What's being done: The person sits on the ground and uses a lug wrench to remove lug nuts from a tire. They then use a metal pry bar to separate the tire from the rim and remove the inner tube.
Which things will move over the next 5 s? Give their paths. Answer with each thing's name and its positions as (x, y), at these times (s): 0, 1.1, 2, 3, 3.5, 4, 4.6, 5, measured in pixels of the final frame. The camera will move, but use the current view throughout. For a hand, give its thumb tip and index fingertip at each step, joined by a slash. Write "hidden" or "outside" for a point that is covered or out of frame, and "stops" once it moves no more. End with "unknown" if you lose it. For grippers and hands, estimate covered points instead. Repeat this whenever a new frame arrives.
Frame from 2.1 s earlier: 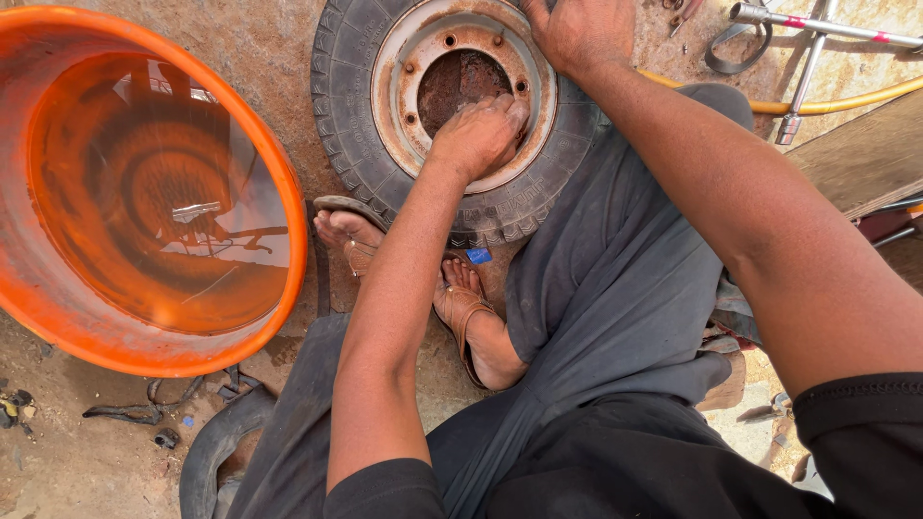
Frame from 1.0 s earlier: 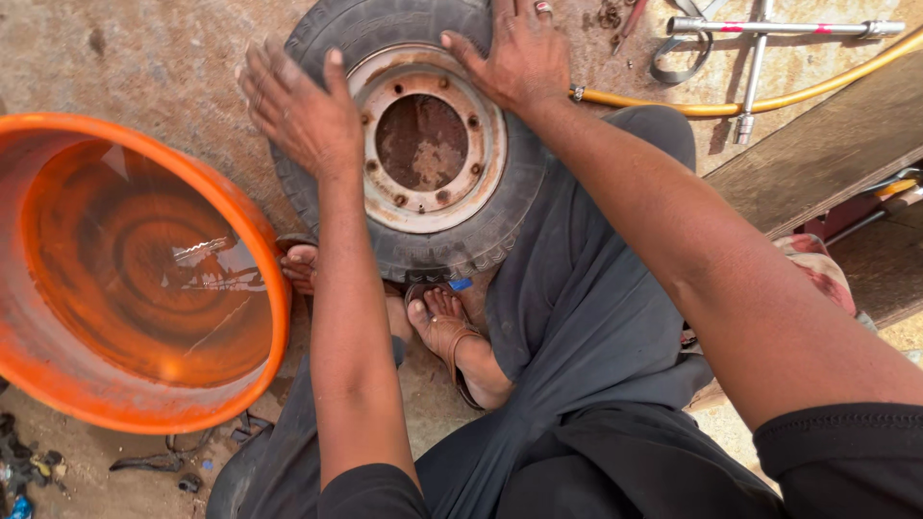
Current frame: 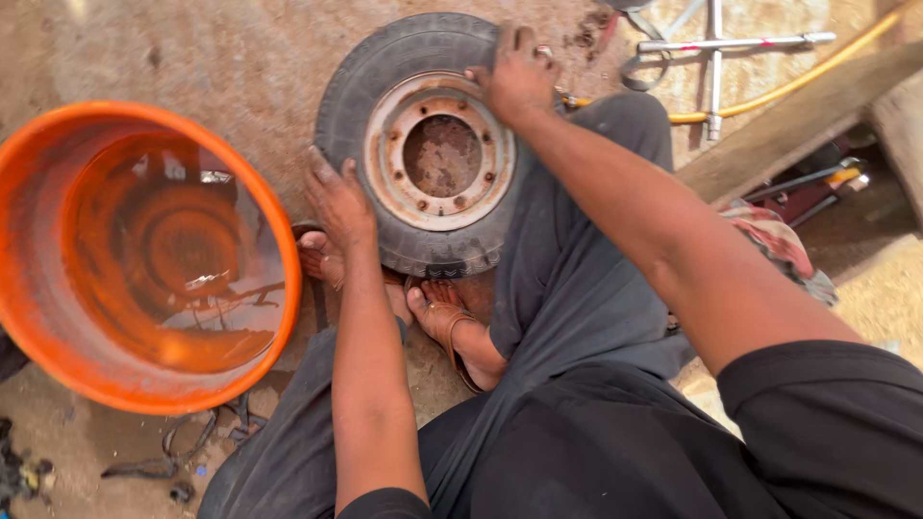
small black tire: (437, 144) (435, 138) (454, 156) (448, 153) stops
metal pry bar: hidden (835, 172) (561, 72) (549, 46) (545, 48) (587, 51) (575, 50) (551, 42)
left hand: (351, 162)/(308, 152) (451, 176)/(435, 184) (422, 89)/(357, 67) (433, 84)/(366, 65) (434, 78)/(366, 63) (438, 77)/(369, 60) (438, 70)/(368, 54) (439, 67)/(367, 51)
right hand: (461, 70)/(511, 12) (824, 201)/(809, 198) (605, 74)/(583, 62) (568, 32)/(578, 6) (562, 33)/outside (609, 38)/outside (597, 38)/(626, 3) (571, 28)/outside

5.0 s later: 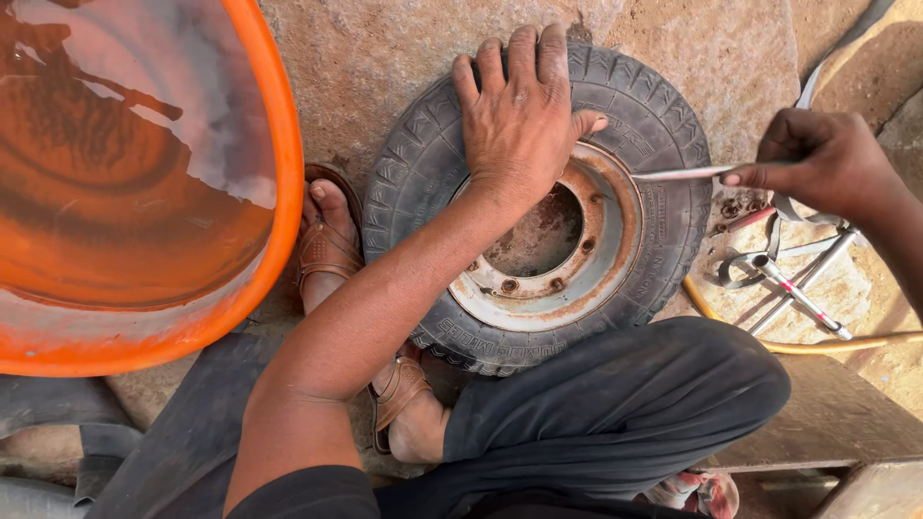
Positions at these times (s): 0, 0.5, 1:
metal pry bar: (707, 173) (713, 166) (701, 139)
right hand: (739, 185)/(778, 178) (750, 168)/(809, 149) (725, 145)/(780, 132)

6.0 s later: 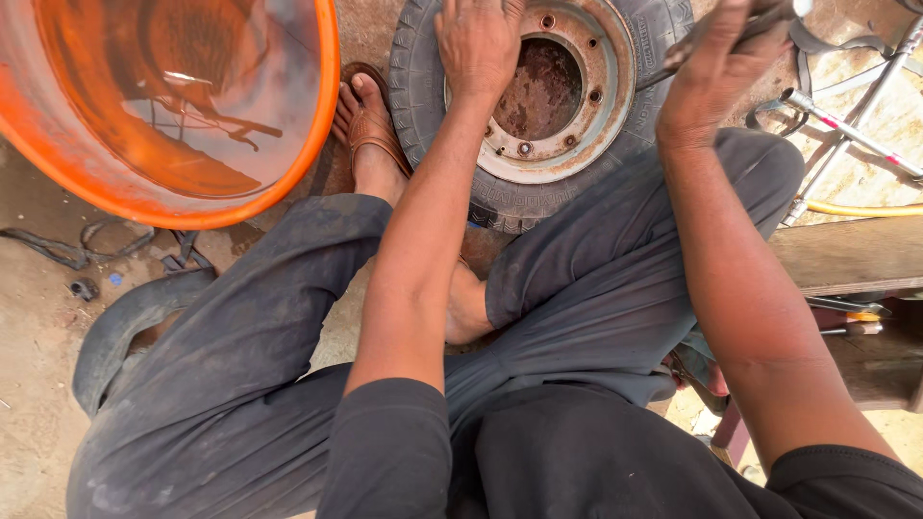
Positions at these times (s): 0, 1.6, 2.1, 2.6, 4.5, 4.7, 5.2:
small black tire: (541, 79) (534, 103) (534, 103) (537, 78) hidden outside outside
white metal rim half: (541, 87) (540, 96) (587, 61) hidden outside stops
rusty rim half with studs: hidden hidden (526, 105) (526, 105) (543, 153) (588, 115) outside
metal pry bar: (714, 46) (650, 53) (668, 59) (688, 66) (644, 182) (621, 197) (595, 229)
left hand: outside (460, 32)/(450, 38) unknown
right hand: (752, 4)/outside (628, 41)/(647, 62) (751, 1)/(752, 17) outside (582, 141)/(615, 126) (626, 138)/(656, 134) (603, 2)/outside

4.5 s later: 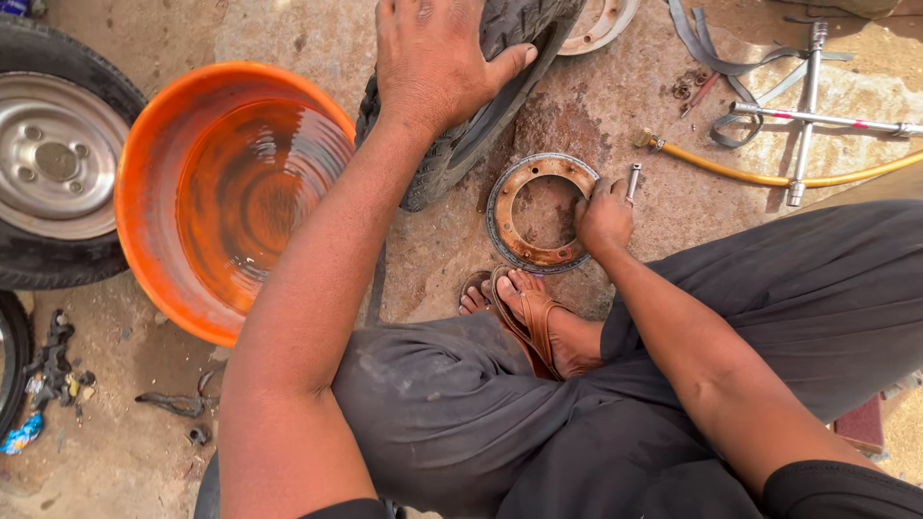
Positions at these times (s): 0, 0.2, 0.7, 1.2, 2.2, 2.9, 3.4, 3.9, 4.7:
small black tire: hidden (473, 76) (454, 78) (513, 103) (494, 82) (499, 91) (506, 102) (511, 127) (507, 114)
rusty rim half with studs: (547, 212) (572, 173) outside stops
metal pry bar: (629, 202) (614, 221) (576, 230) stops
right hand: (579, 198)/(602, 179) (615, 185)/(640, 175) (554, 98)/(569, 83) (563, 118)/(532, 71) (486, 89)/(468, 65) (477, 92)/(470, 67) (468, 101)/(470, 75) (464, 103)/(471, 79) (463, 114)/(468, 96)

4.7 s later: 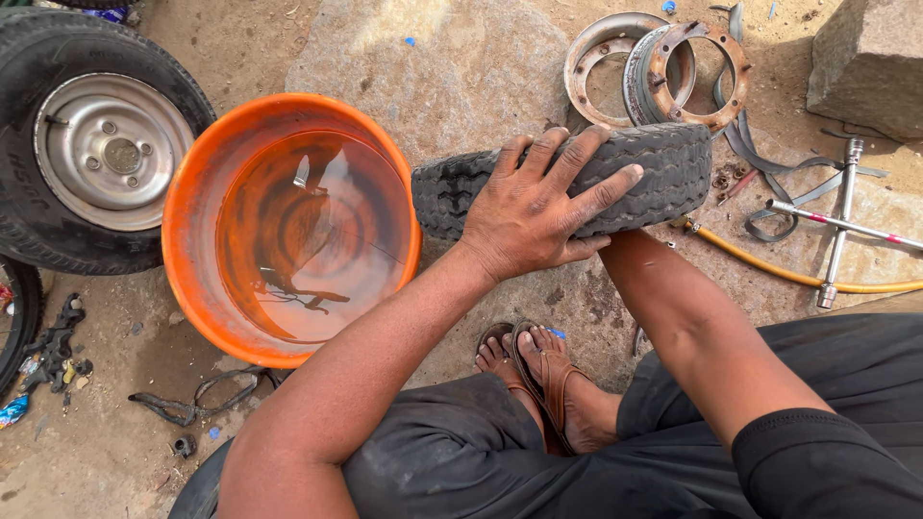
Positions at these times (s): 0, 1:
small black tire: (562, 180) (561, 156)
left hand: (605, 247)/(639, 172) (602, 235)/(624, 134)
right hand: (517, 174)/(521, 157) (473, 171)/(489, 150)

